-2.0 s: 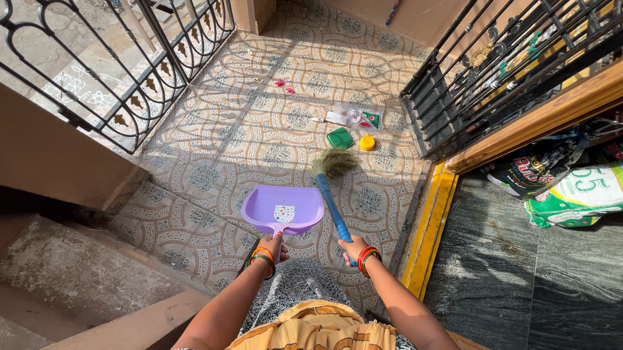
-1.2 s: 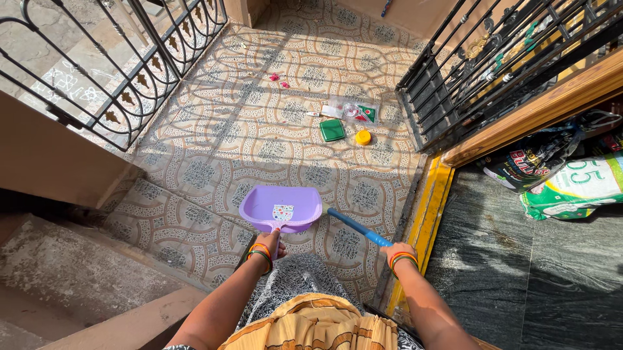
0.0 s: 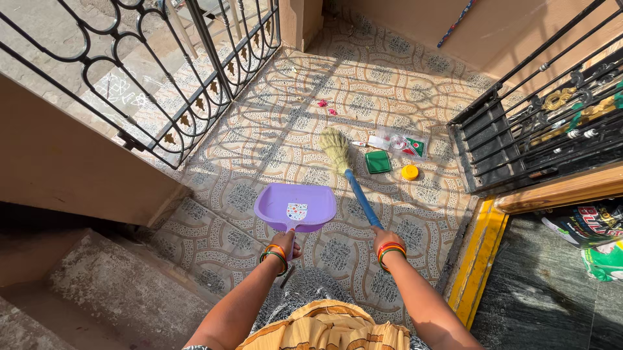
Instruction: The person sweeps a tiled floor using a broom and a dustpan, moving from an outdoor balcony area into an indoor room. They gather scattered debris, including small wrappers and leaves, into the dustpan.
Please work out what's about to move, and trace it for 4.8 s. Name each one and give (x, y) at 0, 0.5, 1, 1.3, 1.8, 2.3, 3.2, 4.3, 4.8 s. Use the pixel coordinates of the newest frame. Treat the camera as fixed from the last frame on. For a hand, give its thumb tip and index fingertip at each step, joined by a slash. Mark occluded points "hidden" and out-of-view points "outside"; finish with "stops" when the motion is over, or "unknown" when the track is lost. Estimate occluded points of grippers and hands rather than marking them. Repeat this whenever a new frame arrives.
purple dustpan: (295, 207) (288, 191) (302, 190) (329, 190) (361, 187) (367, 186) (360, 188) (353, 188) (360, 182)
grass broom with blue handle: (350, 177) (289, 220) (351, 174) (428, 195) (410, 206) (439, 172) (443, 158) (389, 202) (430, 152)
yellow round cap: (410, 172) (410, 172) (410, 172) (410, 172) (410, 172) (419, 74) (381, 74) stops
clear plastic wrapper with green label: (403, 144) (403, 144) (403, 144) (403, 144) (403, 144) (418, 79) (383, 79) stops
left hand: (293, 227)/(295, 237) (286, 211)/(286, 217) (296, 209)/(299, 219) (322, 208)/(324, 219) (355, 204)/(356, 215) (363, 203)/(364, 213) (359, 207)/(360, 216) (354, 206)/(356, 216) (359, 202)/(361, 210)
right hand: (378, 237)/(374, 229) (345, 266)/(336, 260) (384, 242)/(388, 226) (421, 271)/(433, 273) (406, 247)/(409, 250) (445, 259)/(449, 259) (446, 235)/(449, 237) (456, 253)/(442, 246) (460, 208)/(453, 202)

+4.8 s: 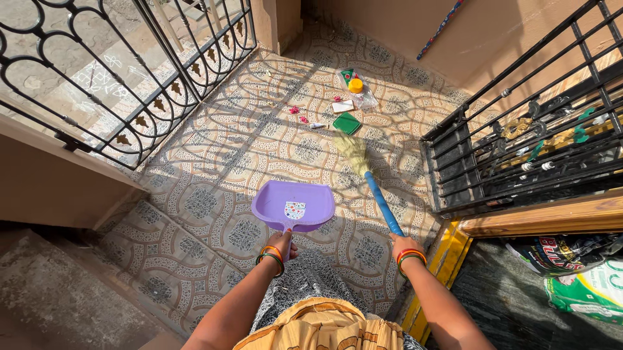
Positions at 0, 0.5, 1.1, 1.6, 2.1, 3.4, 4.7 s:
purple dustpan: (293, 206) (268, 195) (240, 170) (222, 155) (211, 151) (235, 113) (216, 88)
grass broom with blue handle: (370, 179) (281, 219) (309, 145) (222, 185) (272, 141) (314, 87) (294, 57)
small white tube: (317, 125) (317, 125) (302, 98) (346, 102) stops
pink flower scrap: (294, 110) (294, 110) (294, 110) (294, 110) (294, 110) (325, 64) (351, 102)
left hand: (290, 227)/(292, 235) (267, 216)/(269, 223) (236, 190)/(241, 198) (218, 174)/(224, 184) (210, 170)/(214, 178) (235, 130)/(238, 140) (212, 105)/(217, 114)
right hand: (393, 241)/(390, 233) (326, 258)/(315, 251) (328, 204)/(323, 197) (273, 218)/(266, 217) (302, 189)/(298, 184) (322, 137)/(323, 129) (292, 111)/(297, 104)

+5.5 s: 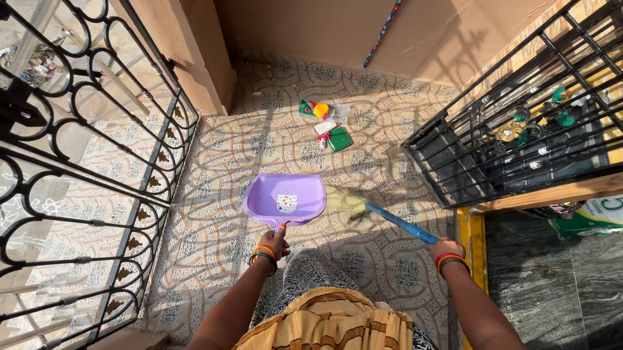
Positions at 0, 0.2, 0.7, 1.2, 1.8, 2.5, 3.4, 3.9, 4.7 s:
purple dustpan: (284, 199) (293, 198) (326, 197) (329, 202) (380, 210) (384, 210) (349, 168) (325, 155) (327, 151)
grass broom with blue handle: (372, 208) (380, 165) (398, 242) (373, 195) (444, 323) (443, 197) (375, 141) (367, 191) (411, 139)
left hand: (284, 222)/(285, 235) (292, 219)/(291, 232) (320, 219)/(315, 233) (324, 223)/(319, 237) (376, 229)/(367, 240) (381, 231)/(374, 243) (347, 189)/(346, 200) (323, 173)/(323, 185) (326, 171)/(322, 184)
right hand: (423, 244)/(440, 245) (425, 232)/(430, 217) (392, 318)/(401, 329) (388, 261)/(390, 271) outside (459, 271)/(463, 276) (403, 228)/(409, 216) (380, 240)/(386, 242) (412, 189)/(414, 192)

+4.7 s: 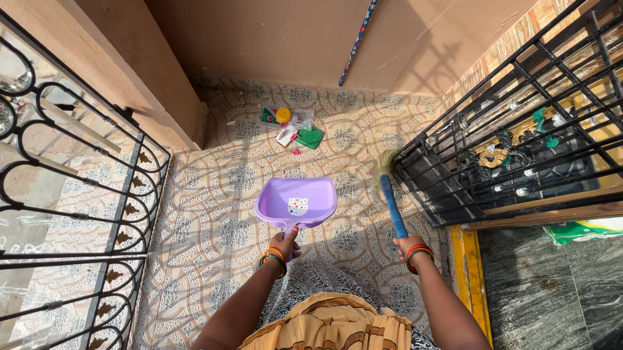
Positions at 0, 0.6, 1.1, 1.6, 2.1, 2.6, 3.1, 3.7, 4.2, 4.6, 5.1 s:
purple dustpan: (297, 202) (305, 180) (313, 168) (313, 166) (304, 171) (290, 178) (273, 187) (253, 205) (253, 212) (278, 207) (375, 211)
grass broom with blue handle: (386, 182) (366, 131) (406, 139) (350, 111) (359, 180) (305, 111) (317, 198) (261, 160) (289, 225) (310, 165) (432, 254)
green square lid: (310, 137) (310, 137) (310, 137) (310, 137) (310, 137) (300, 84) (284, 103) stops
yellow round cap: (283, 115) (283, 115) (283, 115) (283, 115) (283, 115) (261, 80) (242, 97) stops
clear plastic wrapper with green label: (289, 118) (289, 118) (289, 118) (289, 118) (289, 118) (259, 88) (257, 100) stops
small white packet: (286, 135) (286, 135) (286, 135) (286, 135) (286, 135) (286, 135) (286, 135) (261, 112) (268, 116) stops
left hand: (296, 226)/(295, 238) (309, 199)/(307, 213) (320, 188)/(320, 202) (320, 185)/(320, 196) (314, 187)/(314, 200) (300, 194)/(300, 206) (283, 205)/(286, 216) (265, 222)/(267, 232) (262, 229)/(267, 240) (283, 228)/(286, 238) (370, 231)/(362, 242)
right hand: (391, 237)/(393, 239) (396, 219)/(403, 209) (404, 167)/(407, 169) (409, 173)/(411, 155) (401, 222)/(406, 222) (366, 183)/(365, 173) (362, 233)/(366, 233) (345, 238)/(338, 221) (350, 235)/(361, 237) (362, 249)/(348, 234) (483, 340)/(464, 316)

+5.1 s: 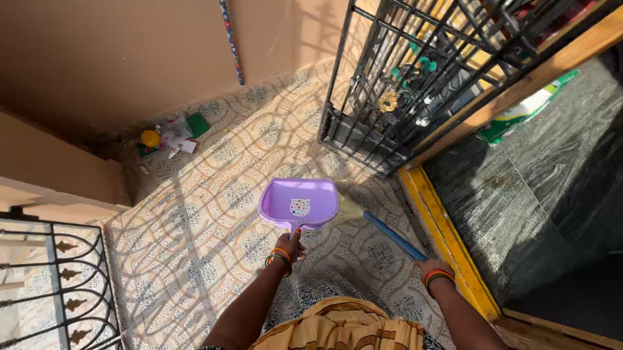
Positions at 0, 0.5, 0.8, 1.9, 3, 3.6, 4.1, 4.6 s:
purple dustpan: (299, 203) (414, 224) (448, 236) (506, 191) (568, 199) (583, 197) (597, 181) outside
grass broom with blue handle: (369, 217) (475, 244) (532, 236) (569, 212) (616, 259) outside (579, 207) outside
left hand: (301, 225)/(301, 237) (406, 241)/(400, 253) (439, 252)/(429, 261) (498, 202)/(485, 212) (556, 207)/(543, 216) (573, 208)/(564, 216) (590, 187)/(577, 197) (622, 163)/(610, 170)
right hand: (435, 274)/(416, 259) (535, 319)/(556, 334) outside/(552, 328) (558, 273)/(560, 272) (581, 290)/(572, 292) (582, 266)/(593, 260) (604, 259)/(604, 267) outside

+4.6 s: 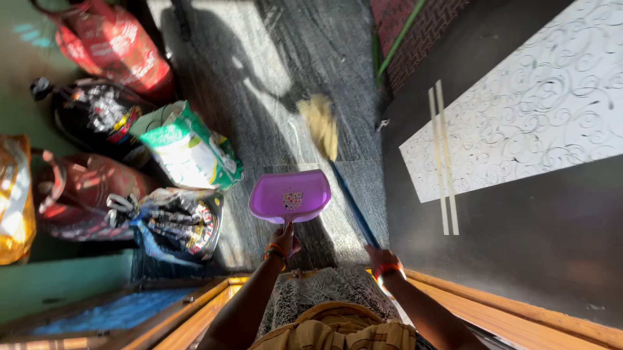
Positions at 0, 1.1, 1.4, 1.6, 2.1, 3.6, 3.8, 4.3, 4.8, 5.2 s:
purple dustpan: (290, 196) (333, 132) (324, 115) (312, 95) (272, 73) (286, 5) outside outside outside outside
grass broom with blue handle: (334, 167) (375, 156) (359, 123) (365, 77) (310, 76) (347, 31) (355, 8) (346, 27) outside outside
left hand: (291, 217)/(294, 228) (332, 149)/(334, 161) (324, 130)/(325, 142) (311, 110)/(312, 121) (273, 88)/(276, 98) (287, 19)/(289, 29) (294, 10)/(296, 20) outside/(298, 1) outside outside
right hand: (366, 250)/(364, 245) (395, 206)/(395, 212) (373, 153)/(372, 160) (379, 142)/(378, 148) (321, 106)/(327, 112) (394, 44)/(401, 49) (391, 30)/(400, 37) (361, 62)/(364, 62) outside (335, 9)/(335, 18)

